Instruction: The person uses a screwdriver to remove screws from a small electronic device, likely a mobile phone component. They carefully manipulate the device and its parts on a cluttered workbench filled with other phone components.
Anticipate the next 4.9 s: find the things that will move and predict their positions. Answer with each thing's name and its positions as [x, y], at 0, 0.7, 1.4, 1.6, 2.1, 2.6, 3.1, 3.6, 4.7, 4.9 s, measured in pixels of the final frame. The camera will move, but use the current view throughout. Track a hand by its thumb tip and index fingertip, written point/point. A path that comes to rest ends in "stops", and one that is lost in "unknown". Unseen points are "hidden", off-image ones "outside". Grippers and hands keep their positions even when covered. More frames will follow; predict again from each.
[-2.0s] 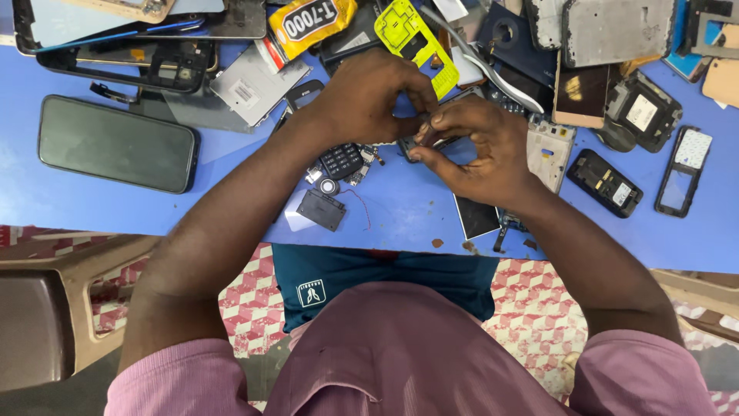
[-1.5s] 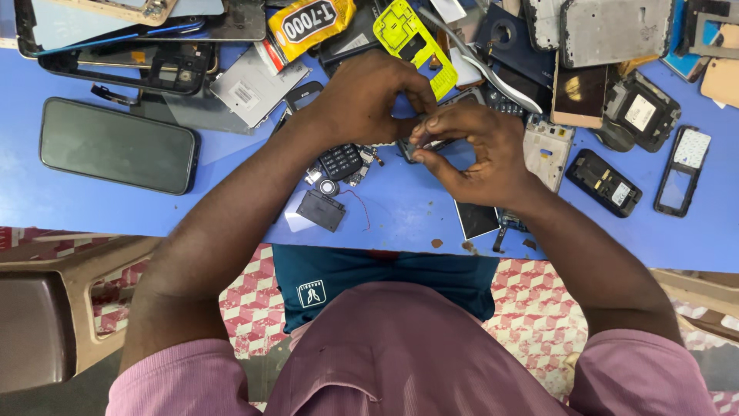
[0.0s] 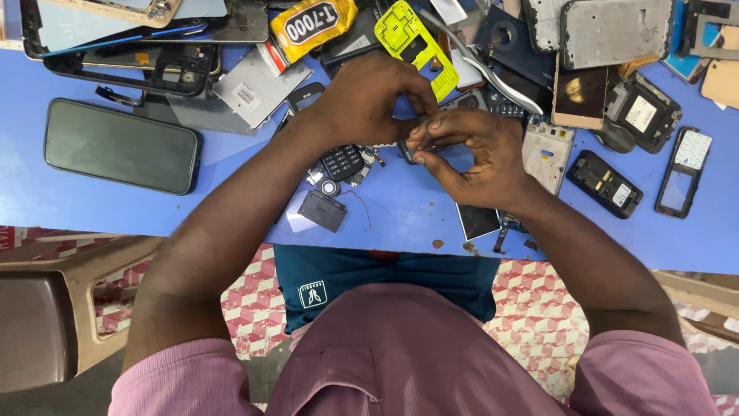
right hand: [421, 154]/[434, 125] [415, 152]/[431, 125] [414, 155]/[428, 133] [413, 166]/[433, 131] [417, 151]/[430, 123] [419, 153]/[434, 124] [413, 154]/[431, 120] [417, 162]/[432, 126] [417, 153]/[434, 111] [421, 150]/[437, 110]

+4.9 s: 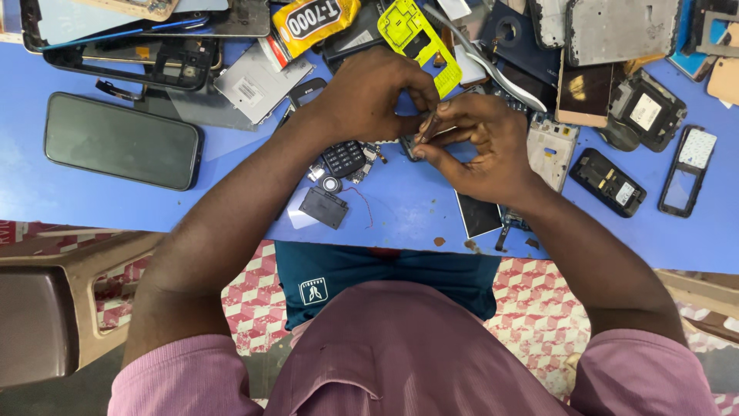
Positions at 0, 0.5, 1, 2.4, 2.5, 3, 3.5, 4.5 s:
small copper-colored screwdriver: [426, 127] [425, 128] [432, 115] [433, 109] [431, 110] [425, 105] [465, 108] [446, 187]
dark grey phone body: [426, 135] [427, 136] [426, 139] [425, 139] [425, 140] [424, 139] [435, 128] [429, 115]
left hand: [422, 127]/[428, 109] [420, 131]/[427, 108] [418, 130]/[426, 111] [417, 131]/[426, 107] [415, 131]/[423, 113] [416, 127]/[418, 109] [426, 127]/[440, 105] [420, 154]/[439, 129]
right hand: [424, 147]/[441, 107] [422, 148]/[439, 110] [421, 136]/[451, 79] [422, 133]/[452, 76] [422, 136]/[446, 74] [418, 133]/[436, 66] [446, 117]/[510, 72] [441, 193]/[444, 172]

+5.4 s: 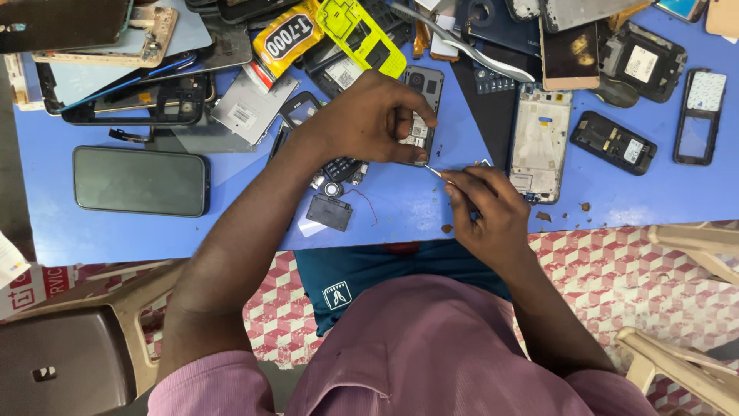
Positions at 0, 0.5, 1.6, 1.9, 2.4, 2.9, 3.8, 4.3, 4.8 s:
small copper-colored screwdriver: [446, 179] [445, 178] [468, 168] [497, 171] [520, 173] [515, 185] [482, 159] [457, 133] [454, 135]
left hand: [419, 163]/[432, 127] [419, 163]/[430, 129] [438, 159]/[439, 147] [440, 159]/[444, 148] [428, 137]/[441, 129] [418, 147]/[429, 129] [414, 114]/[409, 109] [425, 122]/[419, 114] [423, 126]/[425, 115]
right hand: [449, 185]/[448, 173] [442, 183]/[442, 167] [463, 171]/[465, 155] [484, 166]/[490, 154] [513, 175]/[526, 165] [499, 196]/[500, 166] [461, 157]/[470, 137] [440, 139]/[479, 109] [438, 141]/[473, 121]

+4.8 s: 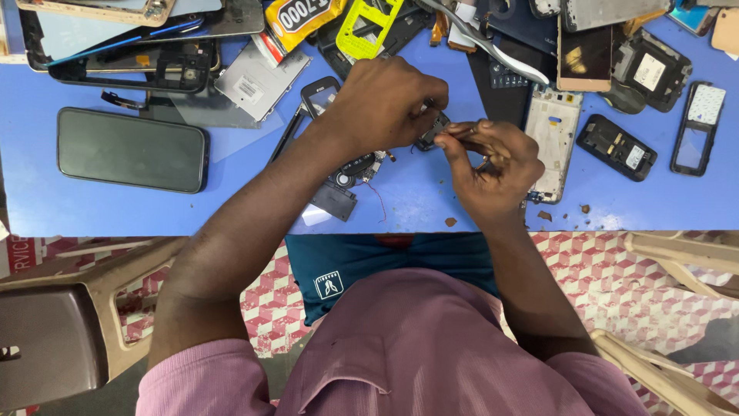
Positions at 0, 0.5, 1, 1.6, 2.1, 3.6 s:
small copper-colored screwdriver: [465, 133] [462, 139] [458, 133] [464, 130] [461, 134] [464, 113]
left hand: [431, 120]/[434, 109] [427, 113]/[430, 101] [430, 111]/[429, 101] [427, 110]/[429, 101] [425, 108]/[430, 97] [429, 103]/[434, 95]
right hand: [446, 138]/[488, 120] [437, 141]/[477, 131] [436, 135]/[479, 125] [446, 136]/[485, 126] [445, 145]/[481, 130] [455, 119]/[482, 112]

